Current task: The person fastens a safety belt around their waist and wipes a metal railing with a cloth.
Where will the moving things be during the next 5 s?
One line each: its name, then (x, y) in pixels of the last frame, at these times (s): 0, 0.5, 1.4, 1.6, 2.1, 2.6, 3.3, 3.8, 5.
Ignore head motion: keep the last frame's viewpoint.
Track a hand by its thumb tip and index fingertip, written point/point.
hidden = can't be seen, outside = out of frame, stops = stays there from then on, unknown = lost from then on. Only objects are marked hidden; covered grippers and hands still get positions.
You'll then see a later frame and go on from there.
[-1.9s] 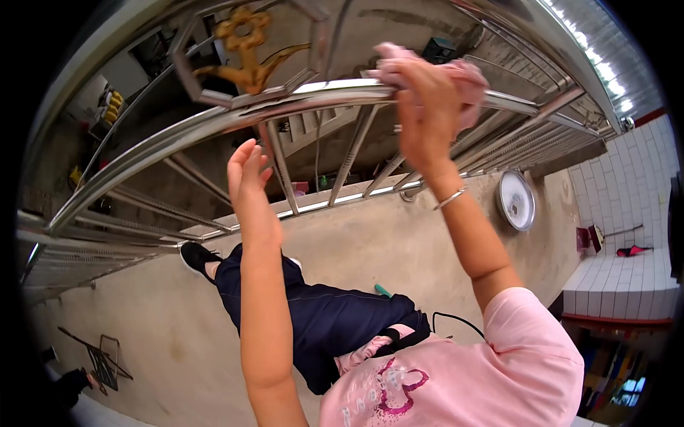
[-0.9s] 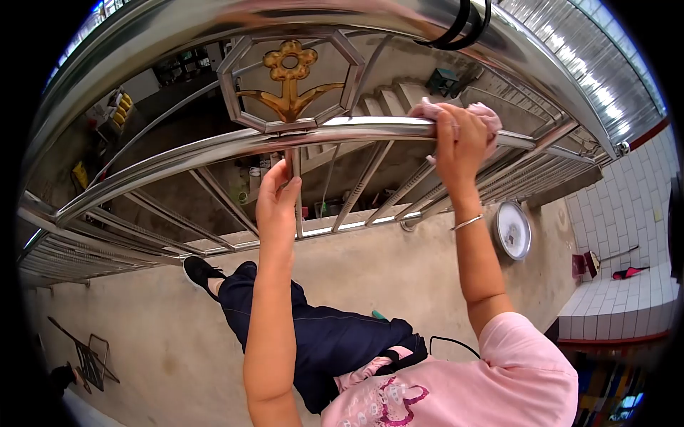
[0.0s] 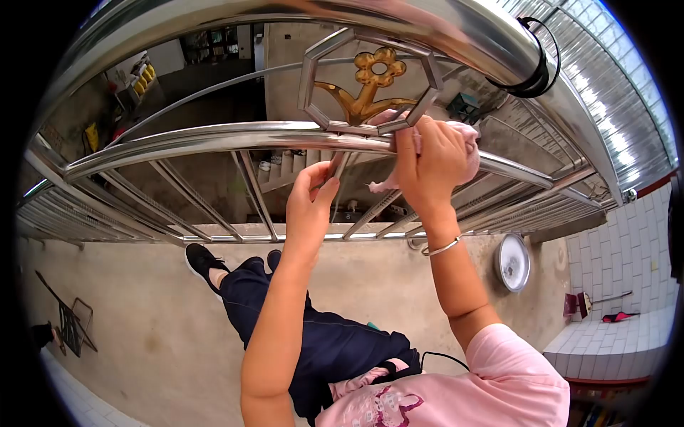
pink cloth: (454, 147) (496, 157) (488, 161) (480, 163) (346, 187) (356, 181) (324, 248) (343, 134) (376, 134)
left hand: (335, 175)/(332, 162) (328, 183)/(329, 168) (317, 166)/(331, 161) (330, 172)/(329, 162) (295, 164)/(321, 160) (288, 180)/(305, 185) (279, 182)/(291, 184) (300, 180)/(314, 181) (301, 184)/(317, 188)
right hand: (401, 122)/(408, 117) (499, 144)/(493, 142) (475, 169)/(489, 142) (466, 160)/(474, 136) (321, 208)/(310, 195) (330, 191)/(311, 170) (328, 220)/(324, 216) (331, 145)/(326, 125) (386, 79)/(392, 59)

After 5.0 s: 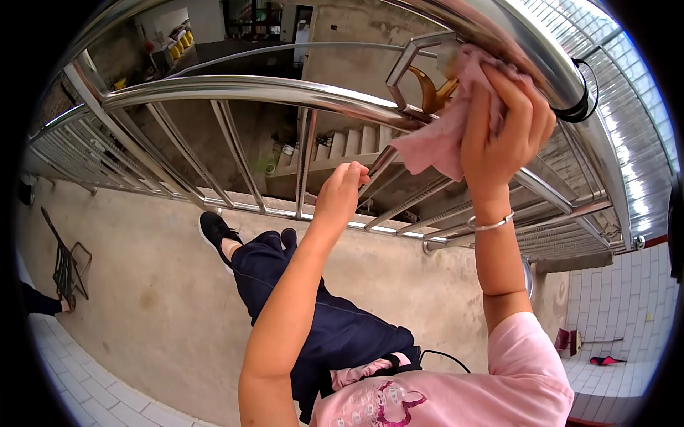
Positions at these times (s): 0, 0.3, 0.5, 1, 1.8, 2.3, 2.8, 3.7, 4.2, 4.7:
pink cloth: (451, 123) (414, 150) (448, 137) (431, 148) (435, 123) (384, 197) (392, 198) (425, 190) (377, 190) (370, 96)
left hand: (355, 159)/(365, 168) (360, 160)/(367, 169) (361, 164)/(368, 172) (359, 164)/(367, 177) (366, 165)/(371, 178) (367, 150)/(378, 154) (385, 169)/(393, 173) (395, 180)/(393, 172) (348, 151)/(358, 155) (369, 116)/(379, 93)
right hand: (467, 81)/(478, 66) (420, 131)/(425, 116) (457, 108)/(466, 92) (442, 127)/(452, 113) (454, 97)/(462, 83) (398, 174)/(401, 161) (405, 184)/(408, 182) (457, 174)/(448, 167) (472, 167)/(469, 162) (484, 119)/(472, 136)

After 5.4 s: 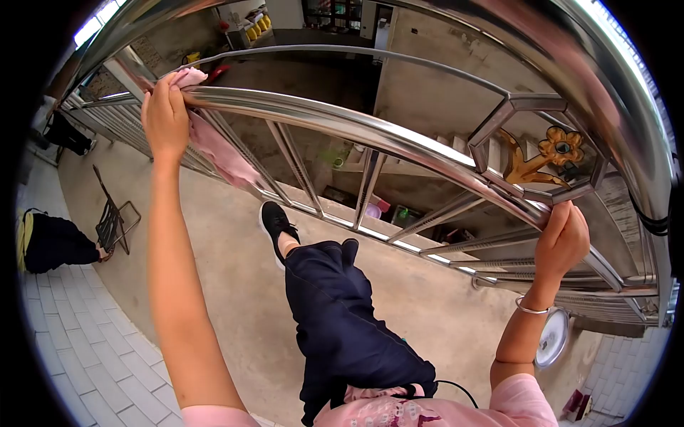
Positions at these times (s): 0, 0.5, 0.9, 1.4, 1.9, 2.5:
pink cloth: (205, 128) (311, 126) (443, 141) (257, 162) (213, 209) (347, 134)
left hand: (174, 83)/(179, 69) (320, 84)/(321, 80) (436, 153)/(443, 132) (233, 172)/(236, 156) (190, 158)/(204, 143) (353, 142)/(361, 108)
right hand: (566, 195)/(550, 209) (566, 193)/(549, 202) (567, 191)/(548, 201) (566, 194)/(550, 201) (554, 190)/(552, 180) (551, 192)/(552, 178)

